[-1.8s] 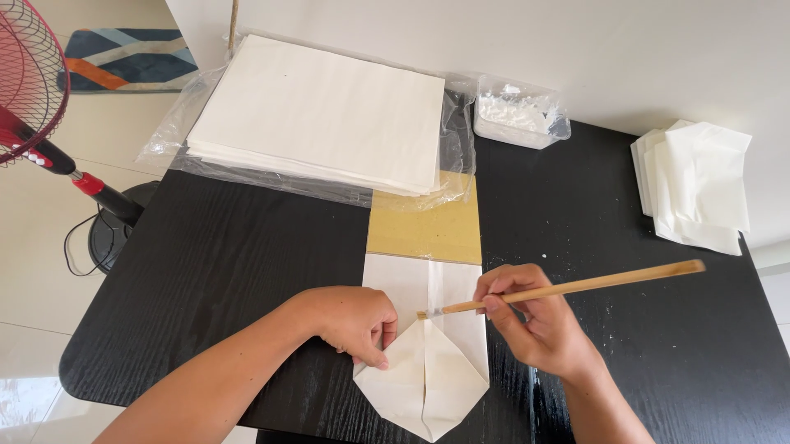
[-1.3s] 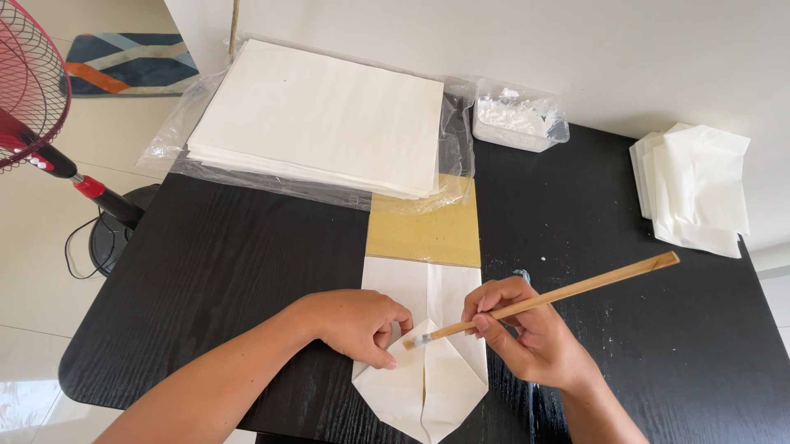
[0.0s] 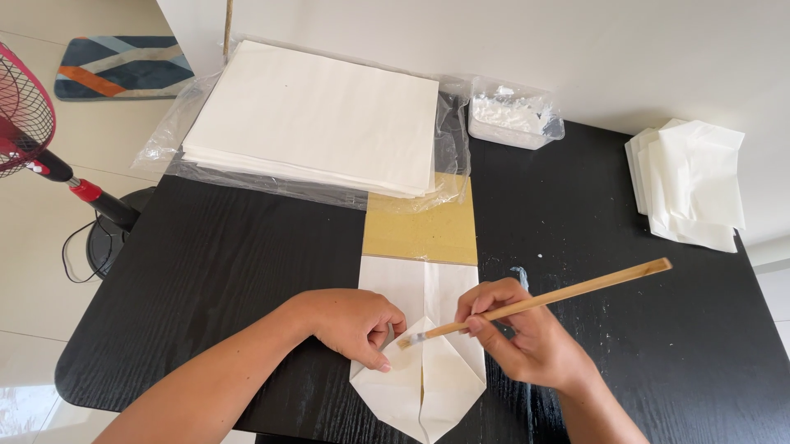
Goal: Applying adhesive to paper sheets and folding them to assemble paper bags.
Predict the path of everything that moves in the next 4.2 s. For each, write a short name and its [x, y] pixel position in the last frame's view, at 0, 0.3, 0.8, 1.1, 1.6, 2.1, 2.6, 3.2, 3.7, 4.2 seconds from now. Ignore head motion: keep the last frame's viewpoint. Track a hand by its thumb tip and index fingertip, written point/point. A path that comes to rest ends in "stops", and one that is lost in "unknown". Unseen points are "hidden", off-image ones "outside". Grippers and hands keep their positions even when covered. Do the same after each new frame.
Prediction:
long wooden glue brush: [536, 302] [589, 285] [576, 281] [544, 301] [573, 290] [586, 288] [578, 287] [565, 287] [581, 280] [573, 275]
right hand: [473, 322]/[478, 313] [518, 299]/[523, 293] [509, 299]/[513, 287] [483, 324]/[483, 318] [507, 315]/[512, 305] [517, 311]/[520, 301] [513, 314]/[515, 305] [505, 314]/[505, 307] [521, 306]/[518, 297] [521, 306]/[515, 295]

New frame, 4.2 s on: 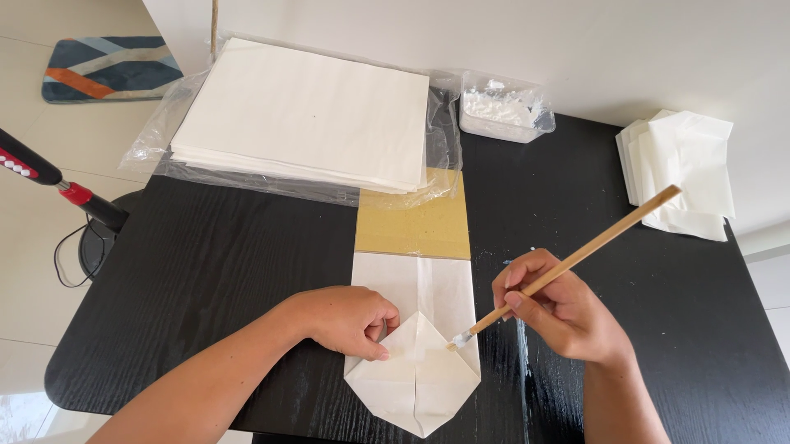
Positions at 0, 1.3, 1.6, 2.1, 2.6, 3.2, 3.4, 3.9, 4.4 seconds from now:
long wooden glue brush: [564, 266] [559, 145] stops
partly folded white paper bag: [412, 338] [414, 330] [414, 330] [412, 332] [414, 335] [412, 340] [413, 345] [411, 357] [414, 341]
left hand: [380, 355]/[385, 342] [382, 358]/[383, 345] [383, 357]/[383, 343] [387, 356]/[381, 344] [379, 364]/[373, 361] [416, 383]/[387, 354] [412, 384]/[415, 354] outside/[421, 385] [414, 395]/[414, 328]
right hand: [514, 298]/[508, 288] [545, 139]/[546, 125] [541, 216]/[555, 193] [442, 355]/[436, 340] [445, 366]/[431, 361] [432, 371]/[435, 367] [447, 402]/[434, 387] [429, 427]/[430, 401] [460, 362]/[457, 331]

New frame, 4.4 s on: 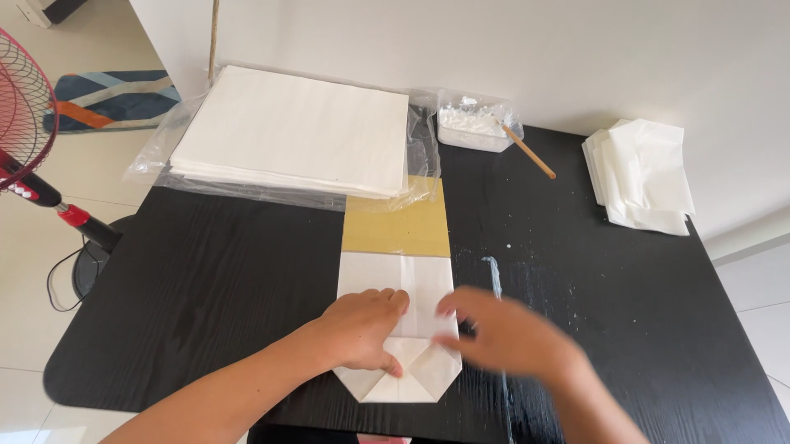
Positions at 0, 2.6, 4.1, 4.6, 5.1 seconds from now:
long wooden glue brush: [525, 148] [592, 122] [541, 128] [553, 124] [606, 116]
left hand: [398, 377]/[398, 318] [404, 378]/[377, 372] unknown
right hand: [438, 340]/[437, 315] [589, 110]/[579, 123] [536, 128]/[532, 122] [549, 125]/[543, 117] [612, 102]/[596, 117]

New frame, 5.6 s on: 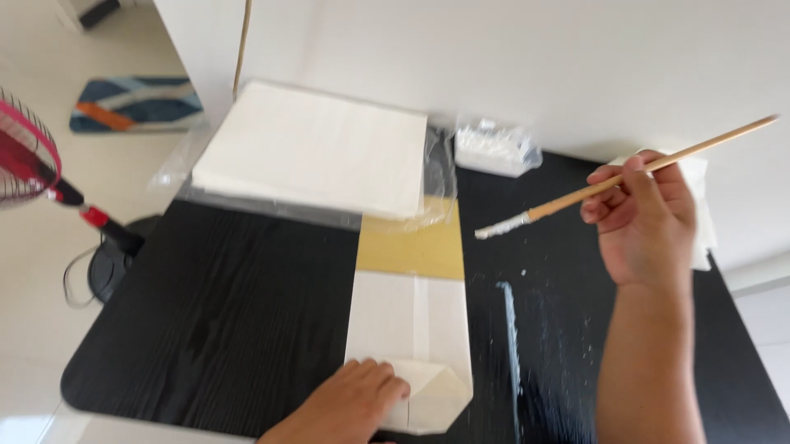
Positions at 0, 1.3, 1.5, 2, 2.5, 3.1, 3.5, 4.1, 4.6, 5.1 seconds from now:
long wooden glue brush: [623, 178] [563, 390] [579, 392] [555, 387] [531, 384] [576, 396] [529, 385] [524, 385] [560, 391] [573, 402]
left hand: outside/[396, 409] outside/[409, 385] stops
right hand: [626, 165]/[626, 171] [533, 395]/[546, 394] [542, 393]/[537, 400] [523, 392]/[538, 392] [501, 391]/[517, 391] [542, 399]/[554, 396] [498, 390]/[514, 390] [494, 389]/[510, 390] [524, 396]/[542, 394] [541, 406]/[556, 402]

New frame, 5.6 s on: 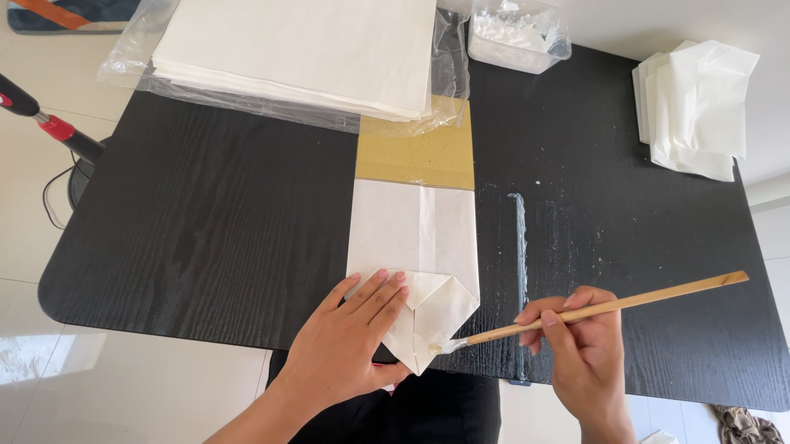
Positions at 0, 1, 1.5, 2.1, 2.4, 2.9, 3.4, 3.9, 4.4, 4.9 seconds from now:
long wooden glue brush: [588, 311] [602, 331] [581, 327] [576, 335] [574, 339] [593, 345] [564, 334] [572, 328] [585, 330] [573, 325]
right hand: [549, 314]/[567, 313] [543, 334]/[557, 336] [536, 332]/[553, 330] [535, 339]/[553, 337] [534, 342]/[552, 341] [548, 348]/[566, 348] [527, 339]/[545, 338] [528, 331]/[542, 331] [527, 329]/[530, 335] [512, 324]/[509, 331]

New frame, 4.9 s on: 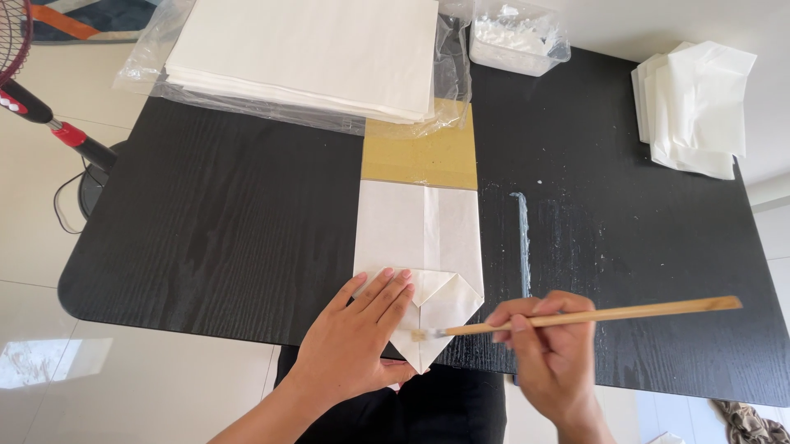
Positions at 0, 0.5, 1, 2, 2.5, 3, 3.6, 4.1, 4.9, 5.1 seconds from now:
long wooden glue brush: [576, 317] [573, 311] [628, 328] [553, 313] [562, 319] [592, 326] [564, 322] [569, 321] [585, 332] [580, 328]
right hand: [517, 317]/[514, 324] [520, 314]/[539, 316] [579, 321]/[594, 327] [511, 314]/[528, 314] [503, 321]/[517, 322] [526, 324]/[544, 328] [512, 326]/[525, 326] [520, 326]/[534, 326] [530, 334]/[548, 335] [533, 332]/[548, 332]

